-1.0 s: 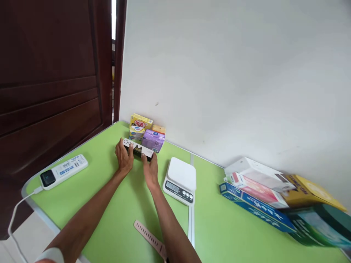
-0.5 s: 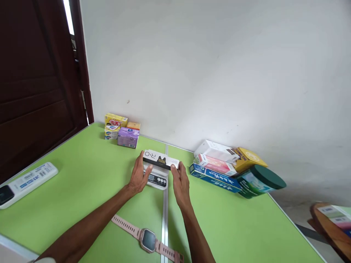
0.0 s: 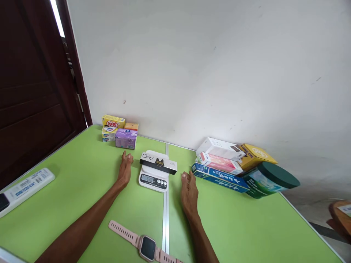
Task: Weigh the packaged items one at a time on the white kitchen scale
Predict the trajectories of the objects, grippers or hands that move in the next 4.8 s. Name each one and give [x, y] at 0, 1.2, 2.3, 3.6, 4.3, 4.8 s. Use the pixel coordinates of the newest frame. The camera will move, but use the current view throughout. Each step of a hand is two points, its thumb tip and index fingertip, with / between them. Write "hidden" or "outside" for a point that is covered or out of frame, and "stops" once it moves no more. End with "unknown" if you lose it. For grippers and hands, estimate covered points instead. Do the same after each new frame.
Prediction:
long black and white box: [159, 163] [167, 161] [228, 170] [223, 168] stops
purple package: [126, 138] [126, 138] [126, 138] [131, 134] [159, 159] [159, 159]
left hand: [129, 155]/[127, 149] [158, 167]/[151, 151] [224, 181]/[204, 155] [128, 143]/[123, 135] [144, 163]/[139, 153] [123, 160]/[128, 161]
right hand: [185, 174]/[189, 170] [187, 176]/[189, 165] [231, 186]/[238, 184] [135, 132]/[139, 131] [179, 169]/[179, 165] [183, 186]/[180, 181]

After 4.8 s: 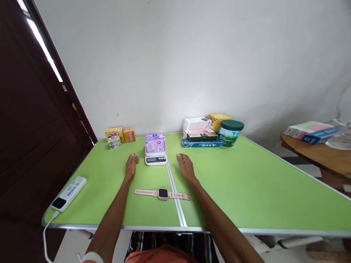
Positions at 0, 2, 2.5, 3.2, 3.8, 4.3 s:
purple package: [155, 144] [235, 152] [236, 146] stops
small yellow and white soap box: [114, 142] [114, 142] [114, 142] [114, 142] [117, 142] [120, 151]
left hand: [132, 153]/[137, 155] [238, 156]/[220, 144] [241, 157]/[222, 144] [122, 143]/[106, 142] [120, 145]/[113, 142] [122, 154]/[118, 149]
right hand: [177, 155]/[176, 154] [237, 154]/[241, 153] [239, 152]/[251, 149] [155, 139]/[156, 136] [120, 138]/[119, 139] [126, 146]/[124, 152]

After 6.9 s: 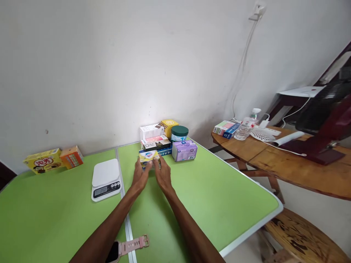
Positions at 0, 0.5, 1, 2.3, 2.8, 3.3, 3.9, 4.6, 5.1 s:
small yellow and white soap box: [149, 157] [170, 155] [166, 158] stops
small orange box: [72, 157] [72, 157] [72, 157] [61, 185] [102, 167] [104, 169] [104, 169] [101, 163] [148, 167]
left hand: [151, 161]/[146, 155] [175, 163]/[159, 152] [88, 164]/[77, 157] [67, 192]/[55, 189] [103, 184]/[93, 169] [96, 190]/[87, 177] [84, 193]/[79, 187] [104, 168]/[98, 163] [151, 178]/[139, 163]

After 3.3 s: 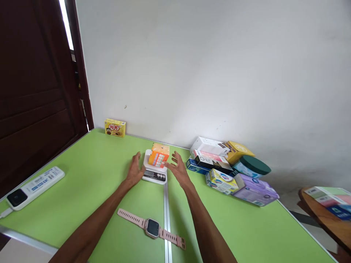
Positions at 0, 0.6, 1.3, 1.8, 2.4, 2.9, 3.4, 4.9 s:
small orange box: [159, 155] [159, 155] [159, 149] [207, 179] [267, 210] [257, 201] hidden hidden
yellow snack box with red logo: [115, 128] [115, 128] [115, 128] [115, 128] [115, 128] [115, 128] [115, 128] [150, 145]
left hand: [143, 167]/[140, 153] [134, 164]/[131, 157] [163, 155]/[156, 147] [209, 192]/[196, 169] [268, 225]/[249, 194] [228, 201]/[224, 185] [126, 141]/[110, 136] [140, 153]/[133, 144]
right hand: [164, 161]/[172, 152] [179, 178]/[179, 177] [164, 155]/[166, 147] [217, 185]/[213, 177] [271, 214]/[268, 213] [257, 202]/[264, 208] [171, 157]/[177, 150] [152, 152]/[157, 146]

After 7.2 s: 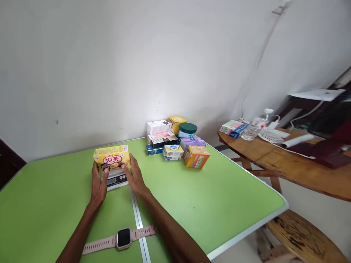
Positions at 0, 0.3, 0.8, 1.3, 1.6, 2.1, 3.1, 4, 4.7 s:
small orange box: [196, 156] [196, 156] [196, 156] [196, 156] [198, 157] [195, 159] [143, 164] hidden [115, 156]
yellow snack box with red logo: [112, 158] [147, 157] [218, 174] [222, 165] stops
left hand: [108, 168]/[101, 157] [137, 173]/[125, 157] [220, 201]/[198, 171] [214, 177]/[201, 155] [197, 162]/[193, 142] [196, 166]/[191, 153] [138, 170]/[130, 160] unknown
right hand: [122, 166]/[129, 153] [153, 162]/[157, 152] [234, 177]/[226, 172] [239, 169]/[238, 168] [234, 178]/[230, 181] [209, 180]/[205, 182] [150, 169]/[145, 165] [127, 156]/[127, 154] [135, 167]/[136, 162]

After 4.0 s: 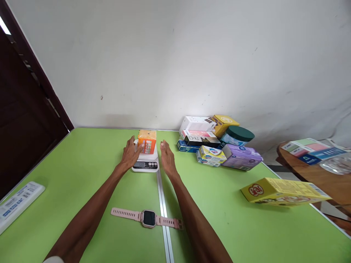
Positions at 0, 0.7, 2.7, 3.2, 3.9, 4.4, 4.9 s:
small yellow and white soap box: [211, 156] [211, 156] [211, 156] [211, 156] [214, 154] [210, 164] [175, 157]
small orange box: hidden [146, 141] [107, 127] stops
right hand: [162, 144]/[159, 142] [166, 158]/[166, 153] [112, 155]/[112, 142] [212, 166]/[217, 161] [231, 159]/[218, 156] [230, 166]/[214, 167] [188, 161]/[180, 163]

